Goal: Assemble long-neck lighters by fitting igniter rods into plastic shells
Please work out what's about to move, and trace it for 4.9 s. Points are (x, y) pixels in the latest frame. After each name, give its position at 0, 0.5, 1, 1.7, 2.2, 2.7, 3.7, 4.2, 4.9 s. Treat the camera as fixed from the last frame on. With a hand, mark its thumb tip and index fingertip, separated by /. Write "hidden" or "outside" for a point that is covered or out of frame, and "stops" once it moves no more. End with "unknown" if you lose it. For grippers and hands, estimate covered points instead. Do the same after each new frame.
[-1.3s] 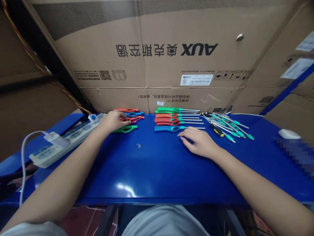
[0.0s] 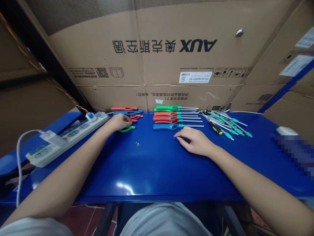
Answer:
red plastic lighter shell half (open side): (143, 128) (159, 133) (173, 141) (183, 132) (181, 154) (172, 149) stops
red plastic lighter shell half: (142, 129) (159, 134) (172, 143) (176, 142) (176, 141) stops
left hand: (133, 123)/(130, 125) (165, 138)/(165, 139) (171, 150)/(171, 133) (165, 145)/(166, 126) (166, 144)/(168, 136) (173, 159)/(172, 152) (167, 154)/(166, 149) (162, 153)/(162, 148) (162, 153)/(163, 147)
right hand: (179, 139)/(174, 139) (176, 144)/(171, 135) (184, 157)/(187, 151) (190, 130)/(194, 134) (185, 151)/(197, 150) (225, 116)/(223, 108) (219, 122)/(220, 121) (218, 118)/(218, 117) (222, 125)/(223, 125)

